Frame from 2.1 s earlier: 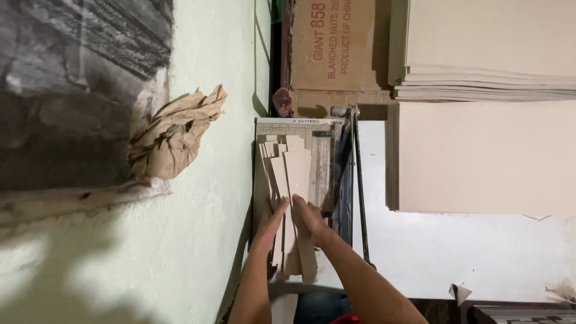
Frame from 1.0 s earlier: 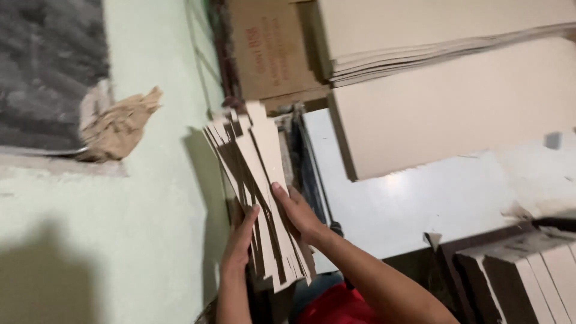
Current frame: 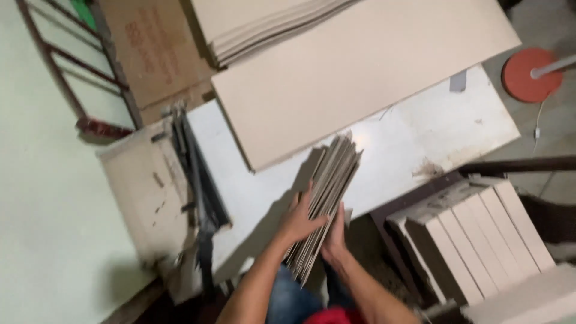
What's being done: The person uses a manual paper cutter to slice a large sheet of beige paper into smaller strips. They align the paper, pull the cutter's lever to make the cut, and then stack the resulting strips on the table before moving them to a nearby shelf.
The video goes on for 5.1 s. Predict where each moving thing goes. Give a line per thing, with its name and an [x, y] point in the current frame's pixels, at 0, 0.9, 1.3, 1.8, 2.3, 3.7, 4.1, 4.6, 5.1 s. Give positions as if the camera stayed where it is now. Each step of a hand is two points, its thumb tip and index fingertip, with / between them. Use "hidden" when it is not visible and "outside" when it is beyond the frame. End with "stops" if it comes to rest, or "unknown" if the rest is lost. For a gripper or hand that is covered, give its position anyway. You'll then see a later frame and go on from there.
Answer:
bundle of beige paper strips: [322, 202] [317, 176] [316, 179] [312, 173] [308, 182] [303, 179] [308, 184] [349, 188] [331, 207]
left hand: [331, 214]/[308, 178] [322, 205]/[306, 174] [319, 193]/[303, 170] [320, 197]/[306, 168] [306, 213]/[302, 183] [311, 203]/[294, 181] [316, 204]/[303, 173] [342, 233]/[315, 180] [343, 235]/[313, 175]
right hand: [342, 189]/[318, 193] [327, 180]/[340, 182] [319, 180]/[329, 180] [312, 172]/[332, 173] [330, 204]/[337, 195] [297, 202]/[294, 172] [307, 195]/[306, 168] [332, 221]/[338, 209] [335, 259]/[344, 170]

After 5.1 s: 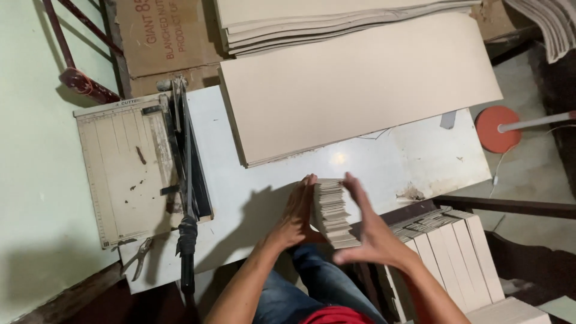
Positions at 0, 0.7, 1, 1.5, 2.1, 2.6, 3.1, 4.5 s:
bundle of beige paper strips: [331, 212] [340, 202] [347, 193] [311, 192] [308, 187] [308, 186] [310, 185] [328, 198]
left hand: [334, 241]/[315, 178] [344, 230]/[324, 178] [338, 219]/[335, 170] [311, 208]/[316, 172] [310, 211]/[311, 179] [306, 207]/[310, 173] [308, 205]/[308, 172] [317, 220]/[313, 176]
right hand: [333, 263]/[354, 176] [331, 223]/[387, 157] [353, 194]/[357, 156] [335, 212]/[329, 171] [334, 208]/[330, 171] [323, 206]/[329, 170] [327, 208]/[336, 172] [371, 227]/[362, 172]

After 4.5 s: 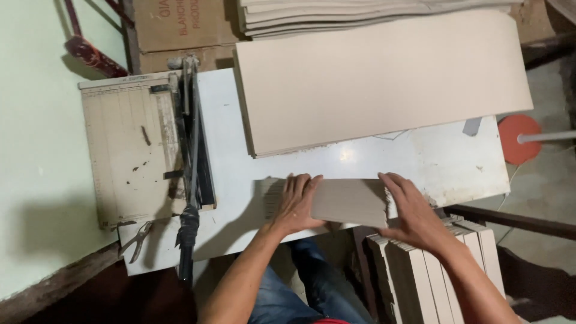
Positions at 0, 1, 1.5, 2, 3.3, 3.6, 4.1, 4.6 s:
bundle of beige paper strips: [337, 201] [308, 187] [313, 190] [355, 213] outside outside stops
left hand: [323, 223]/[322, 176] [315, 209]/[309, 174] [303, 207]/[305, 170] [331, 215]/[356, 197] outside/[484, 316] outside/[493, 312] outside/[495, 319] outside/[499, 317]
right hand: [380, 236]/[377, 177] [331, 209]/[333, 171] [334, 206]/[334, 172] [381, 245]/[394, 211] outside outside outside outside

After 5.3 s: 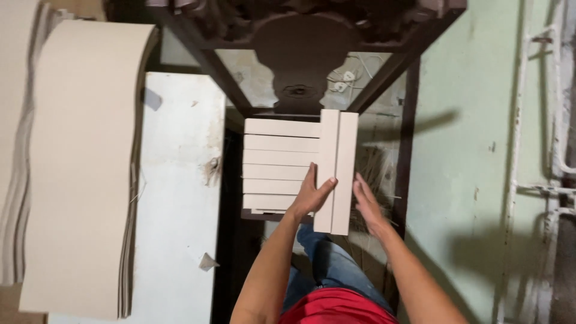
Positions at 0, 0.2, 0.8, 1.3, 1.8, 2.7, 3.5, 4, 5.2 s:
large beige paper sheets: [13, 81] [13, 81] [13, 81] [13, 81] [13, 81] outside outside outside outside
left hand: [337, 177]/[313, 164] [317, 202]/[298, 186] [235, 320]/[224, 303] outside outside outside [1, 268]/[4, 273] outside outside
right hand: [357, 180]/[357, 175] [365, 192]/[369, 182] outside outside [14, 314]/[15, 296] [61, 241]/[47, 222] [69, 239]/[63, 217] stops

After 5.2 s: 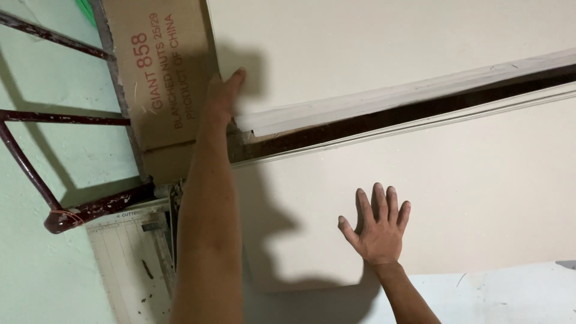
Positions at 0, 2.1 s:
large beige paper sheets: [392, 43] [500, 23]
left hand: [243, 66]/[225, 71] [313, 30]/outside
right hand: [340, 218]/[359, 190] [483, 129]/[442, 127]

